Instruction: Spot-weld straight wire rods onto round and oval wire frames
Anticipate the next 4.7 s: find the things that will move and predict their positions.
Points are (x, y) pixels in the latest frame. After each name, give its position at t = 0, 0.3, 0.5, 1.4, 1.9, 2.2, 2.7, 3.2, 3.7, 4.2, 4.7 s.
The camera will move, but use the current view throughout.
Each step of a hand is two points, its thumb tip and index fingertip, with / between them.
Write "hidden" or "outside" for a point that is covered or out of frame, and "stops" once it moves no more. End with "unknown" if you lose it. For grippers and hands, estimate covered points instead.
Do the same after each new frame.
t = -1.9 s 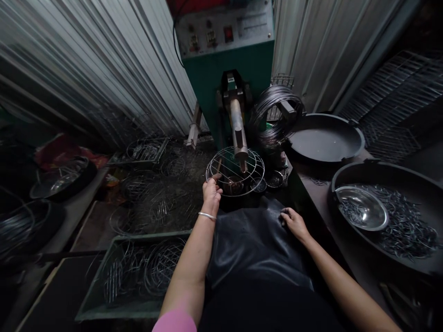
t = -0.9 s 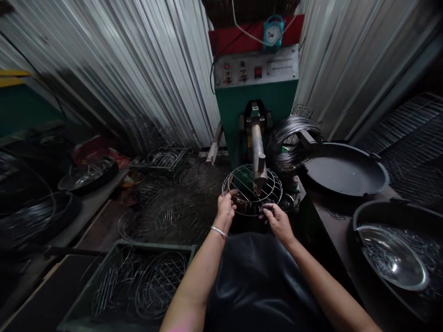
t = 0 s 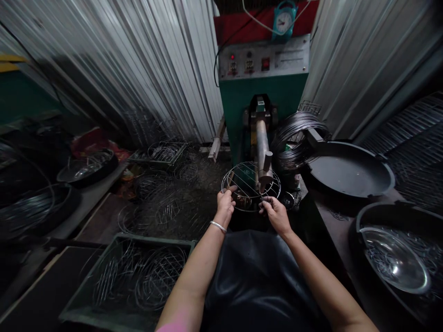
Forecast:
right hand: (262, 200)/(261, 202) (263, 198)/(262, 200) (264, 198)/(263, 200) (271, 216)/(267, 214) (261, 203)/(259, 204) (262, 203)/(260, 204) (262, 198)/(261, 200) (284, 231)/(281, 229) (256, 209)/(251, 208) (260, 206)/(256, 206) (262, 204)/(257, 204)

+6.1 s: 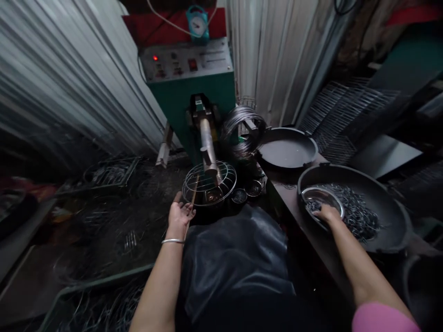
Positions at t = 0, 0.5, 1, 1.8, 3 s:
left hand: (181, 196)/(184, 200) (192, 185)/(192, 185) (195, 187)/(191, 188) (193, 192)/(185, 194) (196, 186)/(188, 191)

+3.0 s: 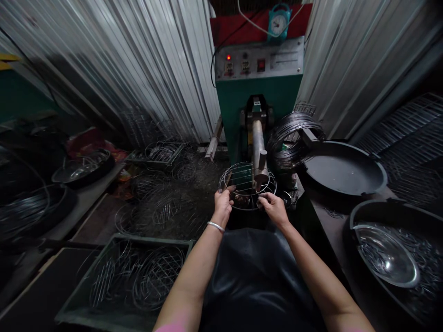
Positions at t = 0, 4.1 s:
right hand: (259, 197)/(258, 199) (369, 242)/(364, 242)

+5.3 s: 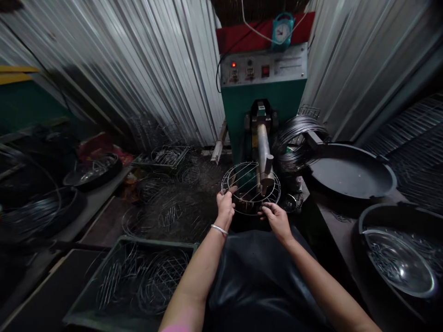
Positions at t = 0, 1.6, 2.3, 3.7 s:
right hand: (262, 206)/(261, 206) (288, 224)/(285, 225) (283, 224)/(280, 224) (264, 199)/(263, 200)

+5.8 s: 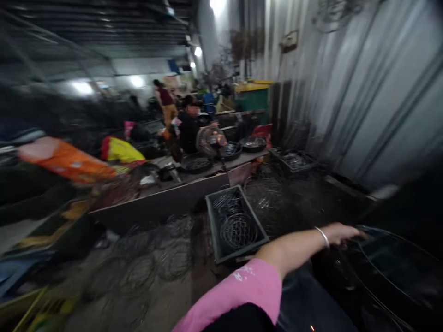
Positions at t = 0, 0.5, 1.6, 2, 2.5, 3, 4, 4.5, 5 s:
round wire rack: (400, 272) (390, 271) (406, 281) (403, 279) (406, 282) (407, 280) (408, 284) (405, 280) (401, 277)
left hand: (376, 239)/(360, 238) (365, 242)/(356, 240) (369, 252)/(350, 245) (368, 253)/(348, 243) (368, 252)/(350, 244) (365, 249)/(358, 247) (371, 252)/(360, 250) (369, 250)/(357, 248) (366, 250)/(360, 248)

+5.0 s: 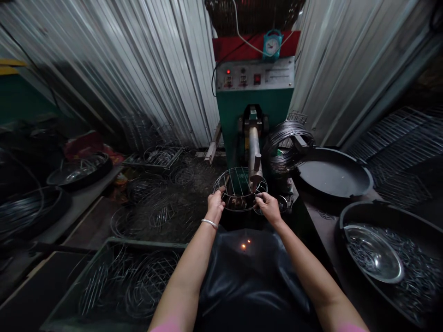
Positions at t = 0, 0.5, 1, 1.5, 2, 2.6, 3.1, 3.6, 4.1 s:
left hand: (225, 188)/(223, 190) (222, 192)/(222, 192) (223, 201)/(221, 199) (225, 196)/(220, 200) (224, 196)/(219, 201) (226, 192)/(222, 194) (226, 191)/(220, 191) (228, 189)/(221, 191) (229, 187)/(223, 191)
right hand: (256, 197)/(255, 199) (338, 233)/(334, 229) (352, 252)/(352, 251) (338, 242)/(333, 238) (303, 259)/(297, 255) (268, 206)/(265, 206) (253, 203)/(252, 204) (254, 199)/(253, 201) (255, 197)/(254, 199)

